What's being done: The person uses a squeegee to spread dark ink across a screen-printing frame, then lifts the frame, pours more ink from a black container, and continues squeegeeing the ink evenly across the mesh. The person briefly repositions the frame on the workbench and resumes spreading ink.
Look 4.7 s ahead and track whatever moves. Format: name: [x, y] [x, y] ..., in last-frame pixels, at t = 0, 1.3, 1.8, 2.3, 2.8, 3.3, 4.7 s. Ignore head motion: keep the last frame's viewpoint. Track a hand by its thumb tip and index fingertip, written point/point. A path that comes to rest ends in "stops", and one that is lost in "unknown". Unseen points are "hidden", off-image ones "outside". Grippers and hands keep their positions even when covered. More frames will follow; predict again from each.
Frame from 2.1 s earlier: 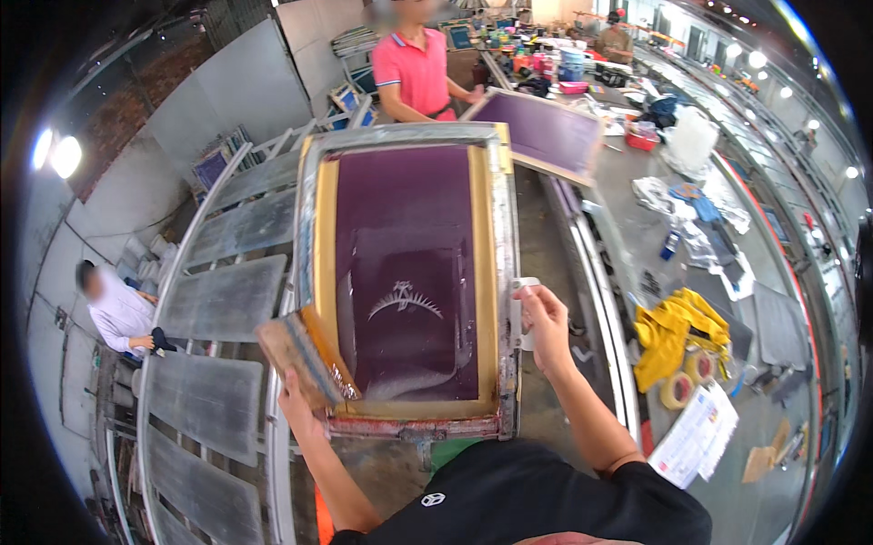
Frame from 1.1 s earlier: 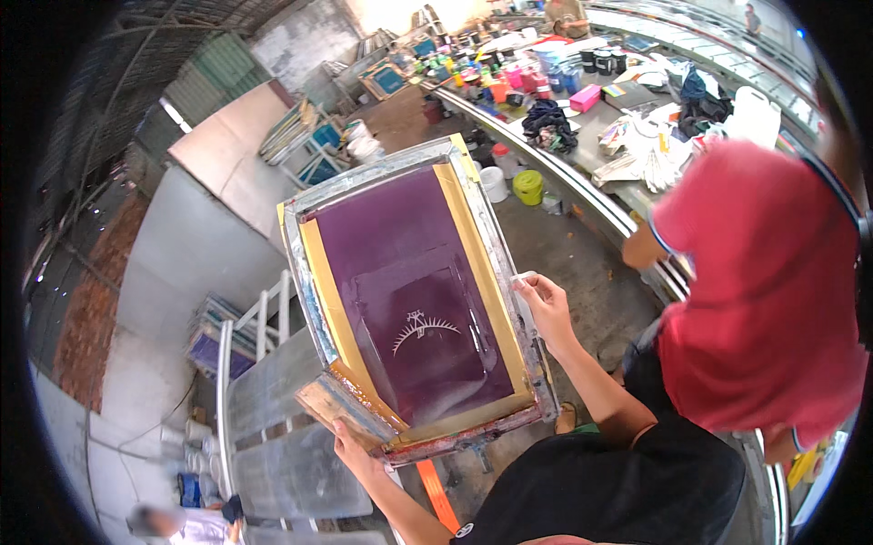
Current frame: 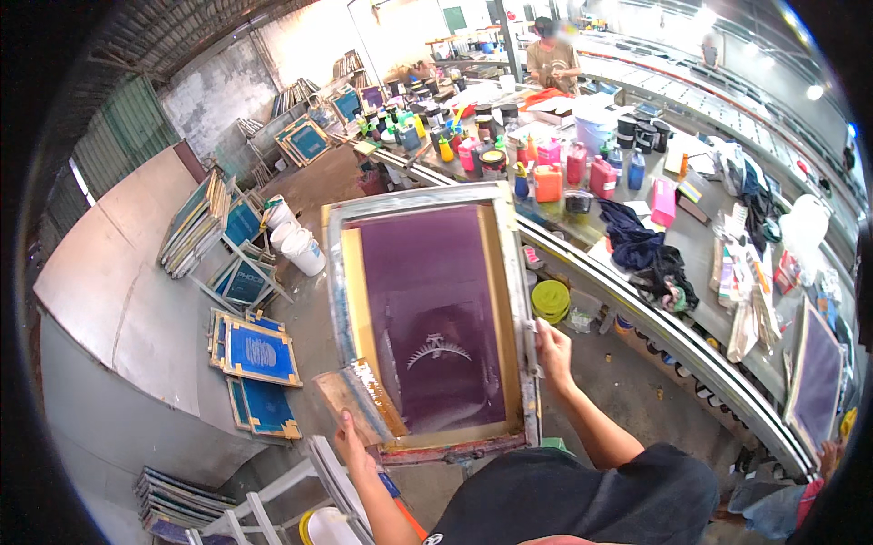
purple screen-printing frame with metal border and handle: [430, 324] [310, 216] [297, 197] [295, 184] [294, 172] [293, 156] [354, 130]
wooden squeegee with orange blade: [360, 405] [286, 270] [280, 235] [276, 218] [280, 203] [276, 183] [351, 126]
left hand: [344, 412]/[350, 413] [275, 267]/[282, 279] [270, 233]/[276, 244] [269, 214]/[273, 224] [274, 200]/[278, 209] [272, 179]/[275, 187] [350, 122]/[351, 127]
right hand: [542, 318]/[536, 338] [333, 200]/[338, 205] [320, 189]/[324, 191] [313, 177]/[316, 178] [306, 162]/[306, 162] [304, 150]/[306, 152] [347, 139]/[348, 139]

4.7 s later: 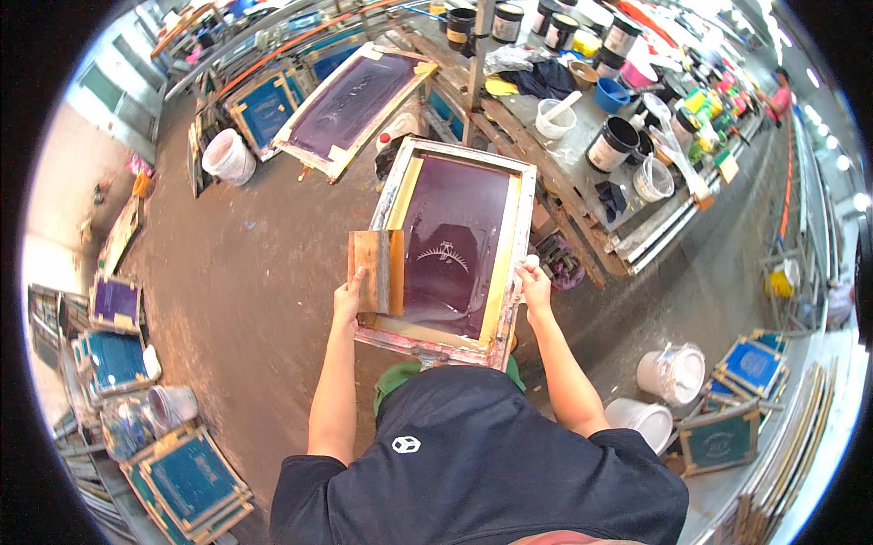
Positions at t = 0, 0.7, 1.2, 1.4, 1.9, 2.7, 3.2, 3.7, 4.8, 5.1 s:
purple screen-printing frame with metal border and handle: [447, 249] [463, 238] stops
wooden squeegee with orange blade: [377, 271] [394, 246] [409, 252] [402, 258] [395, 255] [450, 201] [463, 285] [480, 270] [424, 271] [417, 272]
black ink container with white label: [612, 143] [612, 143] [612, 143] [618, 144] [617, 142] [625, 318] [625, 332] [556, 297] [516, 305] [511, 304]
left hand: [361, 269]/[366, 280] [382, 244]/[387, 256] [397, 249]/[401, 260] [392, 252]/[392, 259] [399, 271]/[385, 264] [447, 222]/[443, 205] [432, 297]/[441, 283] [477, 285]/[471, 280] [424, 285]/[421, 281] [419, 286]/[417, 282]
right hand: [517, 267]/[518, 266] [526, 252]/[529, 251] [575, 215]/[596, 207] [602, 160]/[640, 164] [600, 145]/[634, 142] [602, 335]/[644, 324] [598, 351]/[640, 338] [537, 324]/[579, 285] [512, 330]/[535, 286] [510, 329]/[530, 285]

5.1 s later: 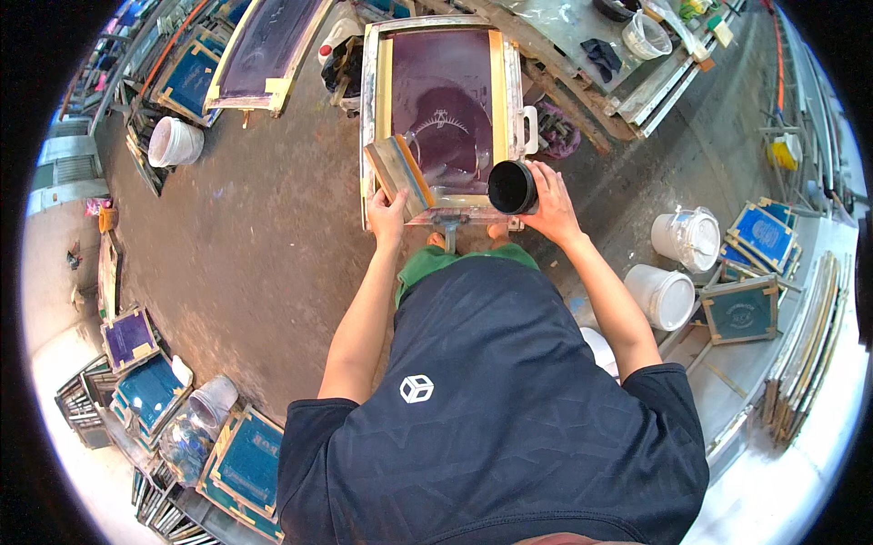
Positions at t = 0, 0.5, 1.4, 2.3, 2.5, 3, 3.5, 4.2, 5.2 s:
wooden squeegee with orange blade: [398, 174] [385, 170] [452, 156] [433, 155] [418, 174] [419, 184] [471, 151] [372, 154] [382, 158]
black ink container with white label: [514, 188] [514, 188] [580, 142] [585, 167] [592, 169] [587, 163] [585, 168] [568, 181] [543, 189]
left hand: [405, 189]/[402, 185] [391, 185]/[386, 180] [459, 173]/[452, 170] [424, 179]/[415, 168] [414, 196]/[411, 177] [395, 197]/[396, 185] [474, 170]/[469, 163] [382, 175]/[369, 161] [389, 175]/[382, 171]
right hand: [517, 213]/[530, 162] [518, 214]/[529, 162] [561, 175]/[600, 127] [563, 198]/[603, 151] [567, 199]/[608, 154] [563, 190]/[606, 145] [563, 201]/[602, 153] [550, 212]/[587, 162] [535, 218]/[561, 166]

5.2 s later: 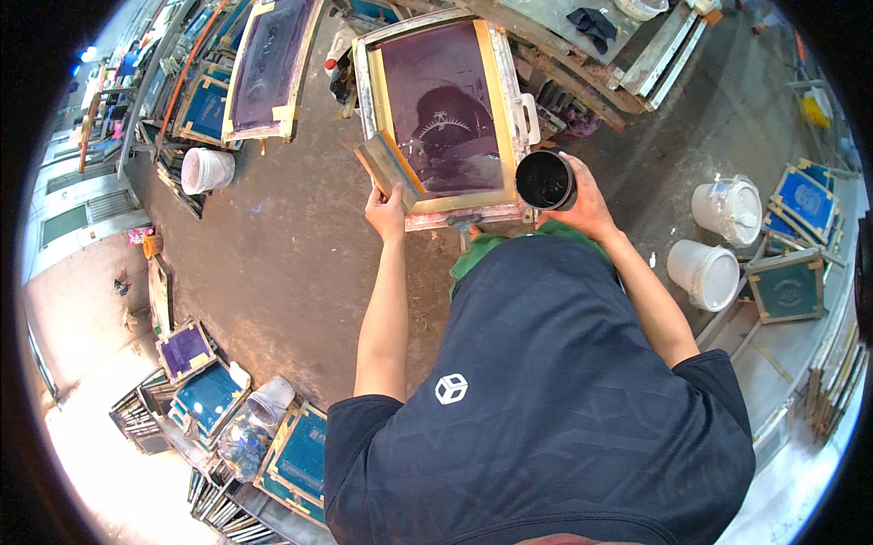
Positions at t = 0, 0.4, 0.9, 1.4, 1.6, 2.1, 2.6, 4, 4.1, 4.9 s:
wooden squeegee with orange blade: [389, 169] [411, 179] [478, 162] [387, 188] [393, 189] [396, 191] [395, 188] [414, 173] [414, 176] [409, 184]
black ink container with white label: [546, 181] [555, 164] [558, 147] [536, 179] [531, 181] [529, 181] [525, 180] [545, 180] [542, 183] [533, 183]
left hand: [398, 184]/[392, 180] [424, 191]/[419, 189] [481, 175]/[475, 172] [395, 197]/[388, 194] [399, 197]/[394, 193] [402, 199]/[395, 194] [400, 198]/[395, 192] [422, 185]/[416, 181] [419, 189]/[413, 185] [415, 194]/[411, 190]
right hand: [545, 210]/[563, 152] [547, 197]/[578, 139] [550, 182]/[581, 120] [536, 208]/[552, 148] [533, 210]/[547, 151] [534, 207]/[542, 151] [532, 209]/[538, 152] [544, 209]/[563, 155] [542, 210]/[559, 157] [541, 209]/[547, 155]

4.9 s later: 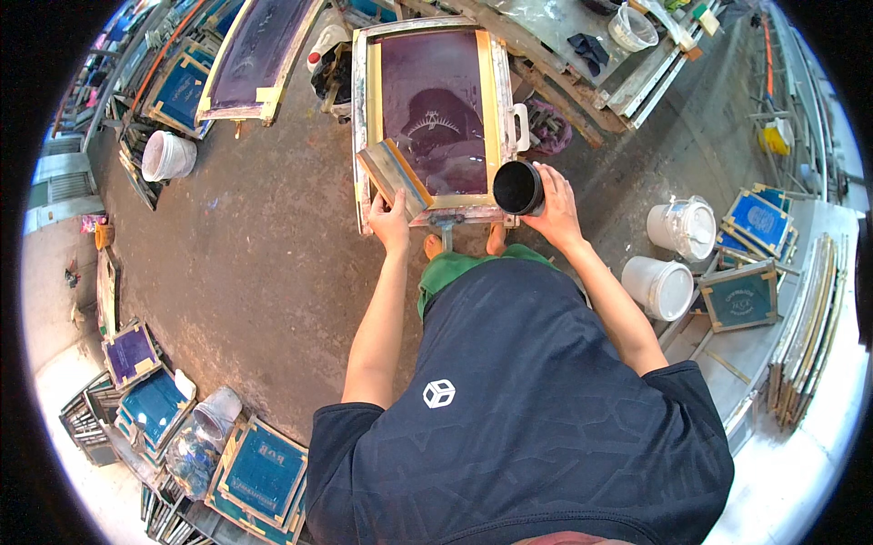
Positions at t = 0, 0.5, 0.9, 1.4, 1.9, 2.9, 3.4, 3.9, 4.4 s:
wooden squeegee with orange blade: [396, 178] [398, 174] [392, 175] [461, 146] [391, 173] [410, 175] [416, 173] [428, 169] [419, 173]
black ink container with white label: [518, 188] [518, 184] [526, 179] [558, 148] [629, 46] outside stops
small dark rag: [588, 52] [588, 52] [588, 52] [588, 52] [573, 51] [552, 51] [523, 125] [507, 185] [583, 99]
left hand: [401, 189]/[396, 186] [405, 186]/[398, 180] [397, 185]/[391, 180] [471, 161]/[461, 155] [403, 185]/[394, 184] [417, 192]/[407, 188] [422, 187]/[412, 182] stops
right hand: [525, 214]/[539, 162] [525, 210]/[538, 159] [522, 207]/[548, 154] [543, 184]/[583, 128] [606, 65]/[629, 41] [553, 50]/[564, 39] [541, 127]/[537, 115] [514, 196]/[508, 188] [593, 99]/[601, 85]

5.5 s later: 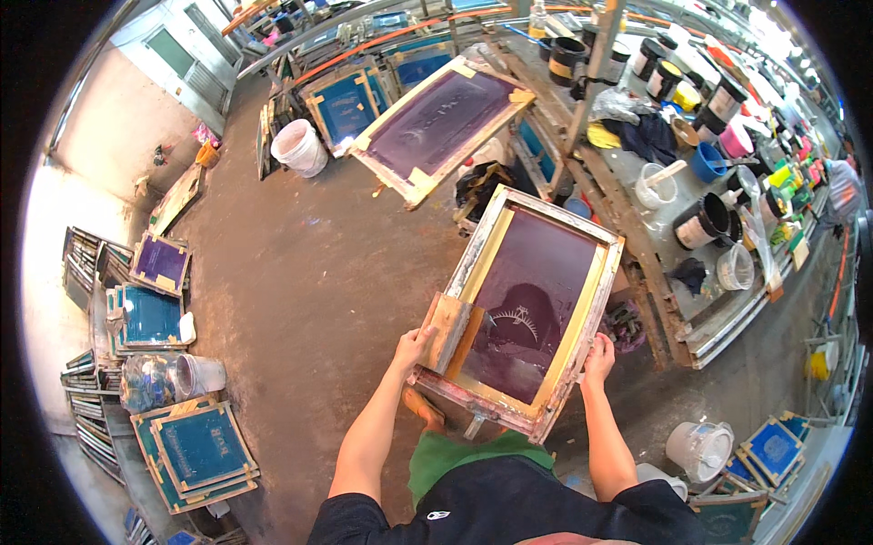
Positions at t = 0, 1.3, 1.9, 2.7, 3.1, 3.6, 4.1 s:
purple screen-printing frame with metal border and handle: [525, 311] [231, 201] [271, 121] [396, 20] outside outside outside
wooden squeegee with orange blade: [449, 335] [169, 234] [206, 125] [358, 12] outside outside outside
left hand: [431, 327]/[431, 331] [157, 226]/[163, 229] [200, 117]/[202, 124] [353, 3]/[358, 12] outside outside outside
right hand: [597, 336]/[596, 332] [298, 202]/[306, 203] [333, 181]/[337, 180] [368, 30]/[375, 32] [479, 1]/[484, 5] outside/[566, 3] [620, 4]/[627, 11]

